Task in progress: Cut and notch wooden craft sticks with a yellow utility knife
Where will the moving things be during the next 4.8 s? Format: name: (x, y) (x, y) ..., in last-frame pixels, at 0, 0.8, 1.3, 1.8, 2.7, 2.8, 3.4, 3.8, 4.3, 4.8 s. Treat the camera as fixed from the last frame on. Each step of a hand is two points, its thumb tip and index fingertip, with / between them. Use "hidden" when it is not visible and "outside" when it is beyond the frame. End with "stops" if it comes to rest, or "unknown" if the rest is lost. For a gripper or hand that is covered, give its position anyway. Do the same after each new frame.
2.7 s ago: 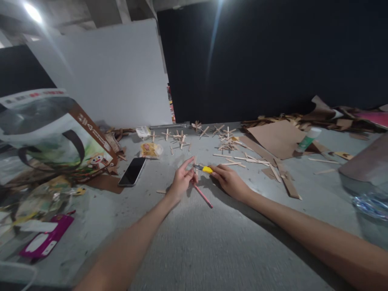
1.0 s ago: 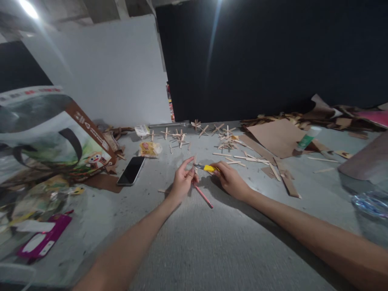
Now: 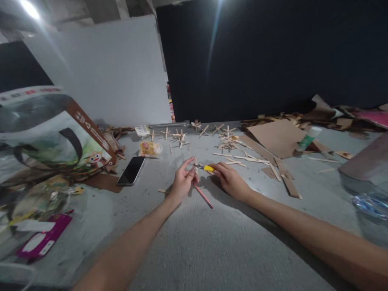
yellow utility knife: (209, 169) (210, 169) (208, 169) (209, 169) (213, 163) (213, 163) (214, 163) (216, 161) (215, 171) (208, 177)
wooden craft stick: (196, 171) (196, 170) (196, 170) (196, 170) (194, 165) (194, 165) (196, 164) (195, 167) (202, 182) (201, 183)
pink pencil: (204, 196) (204, 196) (204, 196) (204, 196) (204, 196) (204, 196) (204, 196) (204, 196) (195, 190) (190, 186)
left hand: (198, 166)/(195, 157) (199, 167)/(198, 158) (196, 165)/(194, 155) (201, 167)/(197, 157) (199, 167)/(194, 159) (199, 167)/(194, 160) (201, 166)/(195, 170) (198, 165)/(198, 172) (200, 180)/(196, 181) (201, 180)/(196, 182)
right hand: (214, 170)/(206, 169) (215, 171)/(203, 166) (213, 171)/(204, 166) (214, 172)/(204, 166) (216, 166)/(211, 162) (216, 167)/(210, 163) (217, 166)/(211, 164) (220, 164)/(213, 162) (215, 175)/(210, 175) (209, 180)/(205, 185)

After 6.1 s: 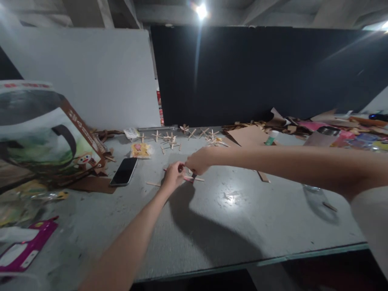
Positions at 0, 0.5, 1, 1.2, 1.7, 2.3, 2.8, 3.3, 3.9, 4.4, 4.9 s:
yellow utility knife: (195, 173) (195, 174) (193, 174) (193, 174) (192, 157) (194, 169) (195, 172) (194, 171) (196, 173) (196, 173) (194, 175)
wooden craft stick: (194, 179) (194, 179) (194, 179) (194, 179) (166, 160) (179, 161) (182, 163) (185, 165) (183, 163) (180, 160) (179, 161)
pink pencil: (184, 178) (181, 178) (181, 178) (181, 178) (176, 179) (178, 184) stops
left hand: (183, 170)/(186, 169) (175, 170)/(179, 168) unknown
right hand: (198, 173)/(196, 174) (197, 173)/(196, 171) (196, 177)/(195, 172) (196, 179)/(196, 172) (192, 158)/(193, 162) (194, 172)/(187, 168) (194, 175)/(188, 171) (197, 177)/(190, 176) (195, 174)/(188, 171) stops

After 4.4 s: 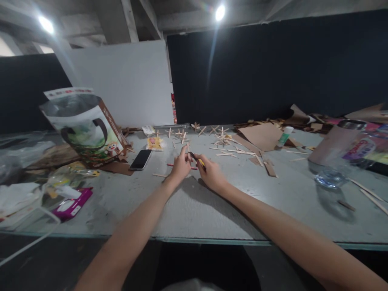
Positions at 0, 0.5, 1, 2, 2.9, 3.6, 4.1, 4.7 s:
wooden craft stick: (187, 150) (186, 151) (185, 150) (186, 157) (189, 152) (190, 153) (192, 154) (194, 157)
left hand: (190, 159)/(191, 145) (190, 158)/(191, 148) (191, 154)/(189, 149) (186, 154)/(186, 154) (193, 158)/(190, 155) (192, 160)/(192, 155) (195, 163)/(196, 157) (194, 166)/(198, 161)

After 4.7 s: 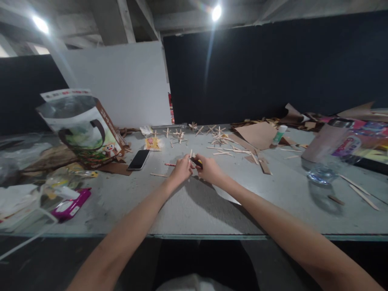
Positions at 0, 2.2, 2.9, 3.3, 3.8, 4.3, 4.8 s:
yellow utility knife: (198, 163) (194, 162) (207, 161) (209, 166) (207, 173) stops
wooden craft stick: (191, 156) (190, 158) (205, 167) (207, 174) (207, 180) stops
left hand: (191, 165)/(195, 161) (195, 160)/(193, 157) (189, 160)/(193, 154) (183, 160)/(186, 155) stops
right hand: (197, 168)/(193, 164) (191, 167)/(191, 162) (210, 164)/(208, 164) (214, 169)/(210, 170) (214, 175)/(211, 178) (213, 175)/(210, 178) (211, 173)/(209, 174)

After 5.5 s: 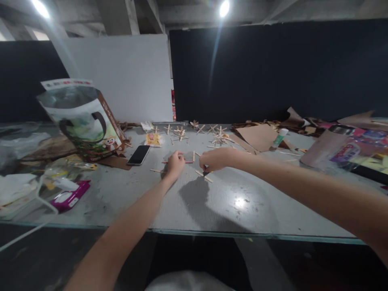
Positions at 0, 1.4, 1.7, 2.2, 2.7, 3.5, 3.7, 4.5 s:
yellow utility knife: (205, 170) (205, 161) (203, 162) (200, 160) (199, 159) (199, 156) (194, 161) (197, 161)
wooden craft stick: (203, 175) (193, 153) (191, 151) (190, 151) (188, 152) (189, 155) stops
left hand: (181, 158)/(184, 154) (194, 161)/(196, 148) (193, 160)/(195, 146) (195, 159)/(194, 149) (195, 159)/(192, 150) (198, 158)/(193, 155) (196, 161)/(191, 155) (194, 164)/(192, 155)
right hand: (207, 174)/(206, 174) (202, 162)/(198, 160) (201, 162)/(196, 158) (201, 161)/(194, 159) (199, 161)/(192, 159) (199, 158)/(195, 161) (199, 168)/(192, 164) (198, 165)/(192, 164)

